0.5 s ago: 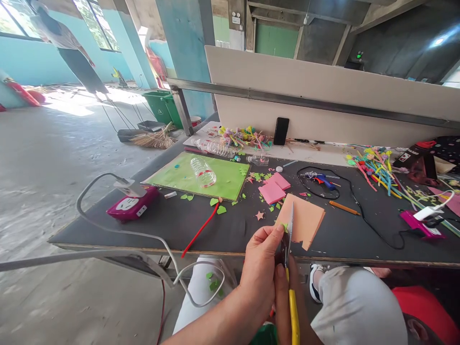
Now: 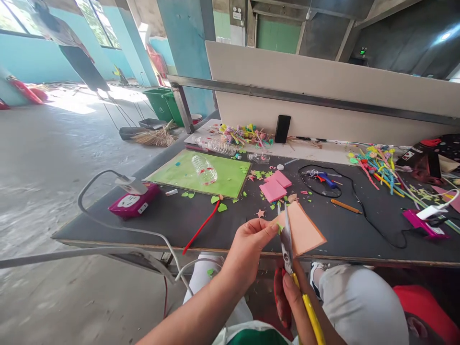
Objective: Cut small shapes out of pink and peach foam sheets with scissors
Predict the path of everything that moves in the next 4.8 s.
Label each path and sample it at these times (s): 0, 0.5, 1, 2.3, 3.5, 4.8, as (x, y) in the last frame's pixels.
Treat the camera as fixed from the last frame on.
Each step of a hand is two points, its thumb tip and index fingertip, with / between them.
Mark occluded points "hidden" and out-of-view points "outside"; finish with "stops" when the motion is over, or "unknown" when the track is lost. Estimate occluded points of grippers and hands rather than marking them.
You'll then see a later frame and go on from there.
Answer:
scissors with yellow and red handles: hidden hidden (303, 201) (316, 195) (336, 190) (303, 223)
peach foam sheet: (301, 230) (274, 223) (297, 238) (305, 227) (300, 212) (292, 188)
small green foam star: (280, 228) (260, 216) (292, 223) (303, 209) (292, 198) (280, 182)
left hand: (278, 225)/(273, 234) (266, 216)/(261, 220) (291, 223)/(286, 224) (301, 210)/(300, 213) (296, 200)/(292, 204) (280, 181)/(276, 186)

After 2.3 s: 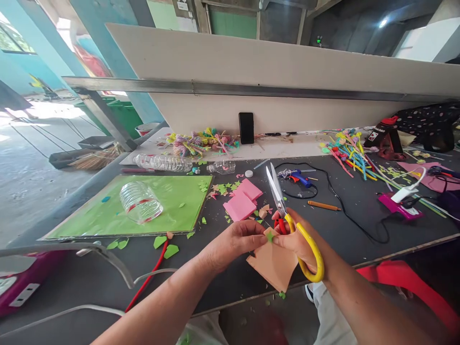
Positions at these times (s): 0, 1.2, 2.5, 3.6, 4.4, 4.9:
scissors with yellow and red handles: (284, 213) (305, 205) (268, 264) (273, 259) (274, 258) (278, 258)
peach foam sheet: (275, 263) (268, 240) (250, 213) (251, 221) (246, 226) (250, 226)
small green foam star: (270, 236) (256, 221) (233, 208) (227, 208) (223, 213) (229, 214)
left hand: (268, 238)/(269, 240) (260, 225)/(258, 228) (231, 208)/(230, 214) (229, 209)/(230, 216) (228, 214)/(225, 221) (231, 215)/(228, 221)
right hand: (268, 237)/(276, 220) (289, 218)/(291, 210) (287, 266)/(265, 286) (273, 276)/(268, 266) (268, 274)/(274, 277) (272, 272)/(278, 277)

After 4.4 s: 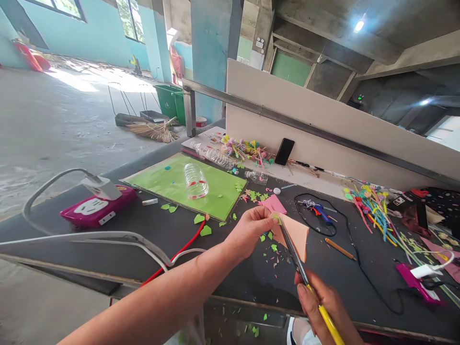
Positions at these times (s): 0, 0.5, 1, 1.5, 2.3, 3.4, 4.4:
right hand: (299, 283)/(296, 291) (299, 284)/(298, 293) (298, 286)/(296, 289) (295, 282)/(295, 290) (296, 282)/(295, 292) (291, 280)/(286, 277) (289, 281)/(285, 275)

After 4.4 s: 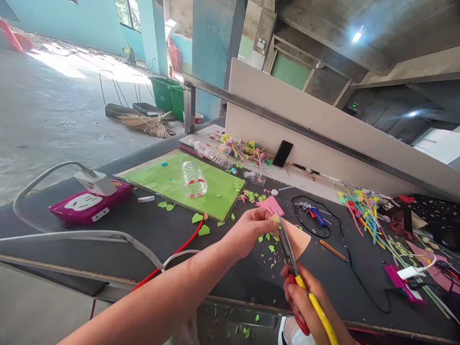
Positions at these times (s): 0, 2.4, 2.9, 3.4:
peach foam sheet: (295, 239) (300, 244) (300, 245) (283, 226)
small green foam star: (277, 220) (279, 224) (279, 225) (269, 210)
left hand: (280, 221)/(275, 228) (284, 226)/(277, 233) (284, 227)/(277, 234) (271, 212)/(266, 218)

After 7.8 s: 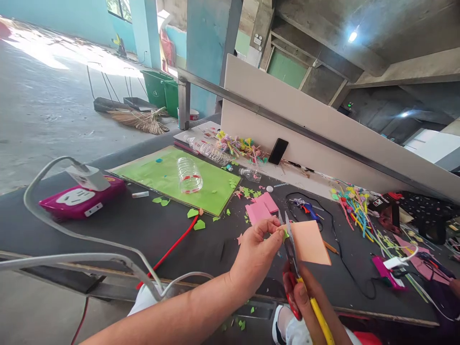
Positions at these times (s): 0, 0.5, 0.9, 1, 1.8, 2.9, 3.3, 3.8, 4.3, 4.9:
scissors with yellow and red handles: (294, 265) (295, 263) (297, 262) (297, 262) (298, 263) (298, 263) (297, 260) (297, 254) (309, 249) (320, 251)
peach foam sheet: (309, 242) (306, 245) (309, 244) (309, 244) (311, 243) (311, 245) (311, 240) (310, 235) (288, 244) (290, 240)
small green foam star: (285, 232) (285, 232) (287, 232) (288, 231) (288, 231) (290, 232) (291, 230) (292, 226) (287, 234) (299, 268)
left hand: (286, 230)/(280, 241) (284, 229)/(281, 238) (288, 229)/(284, 240) (288, 229)/(285, 239) (289, 229)/(283, 239) (293, 230)/(287, 240) (292, 229)/(288, 237) (293, 225)/(289, 232) (290, 233)/(285, 235) (302, 267)/(297, 269)

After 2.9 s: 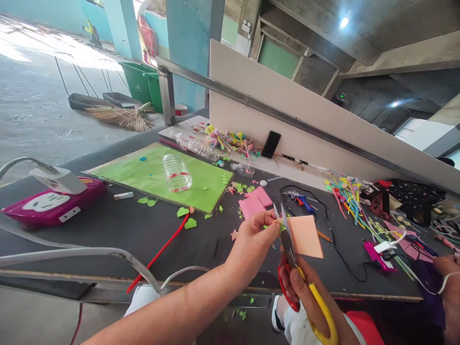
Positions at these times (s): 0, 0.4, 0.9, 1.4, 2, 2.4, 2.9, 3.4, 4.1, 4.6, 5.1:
scissors with yellow and red handles: (290, 255) (290, 252) (290, 246) (302, 240) (313, 241) (305, 243) (319, 238) (319, 234) (312, 233) (299, 262) (295, 265)
peach foam sheet: (304, 237) (304, 232) (303, 226) (282, 237) (284, 233) stops
small green foam star: (281, 225) (283, 223) (284, 219) (279, 228) (292, 260) (288, 259) (297, 246) (296, 241) (286, 226) (280, 220) (280, 223)
left hand: (284, 223)/(278, 233) (284, 222)/(280, 230) (285, 218)/(281, 225) (282, 226)/(278, 229) (296, 258)/(290, 260) (292, 258)/(290, 260) (295, 242)/(293, 249) (297, 243)/(294, 245) (289, 228)/(284, 231) (283, 220)/(275, 224) (281, 226)/(274, 228)
right hand: (293, 267)/(279, 261) (291, 263)/(279, 262) (290, 257)/(282, 263) (297, 247)/(292, 240) (296, 253)/(300, 237) (289, 257)/(295, 240) (301, 247)/(308, 236) (300, 242)/(308, 232) (300, 240)/(299, 234) (315, 276)/(292, 276) (306, 282)/(285, 276)

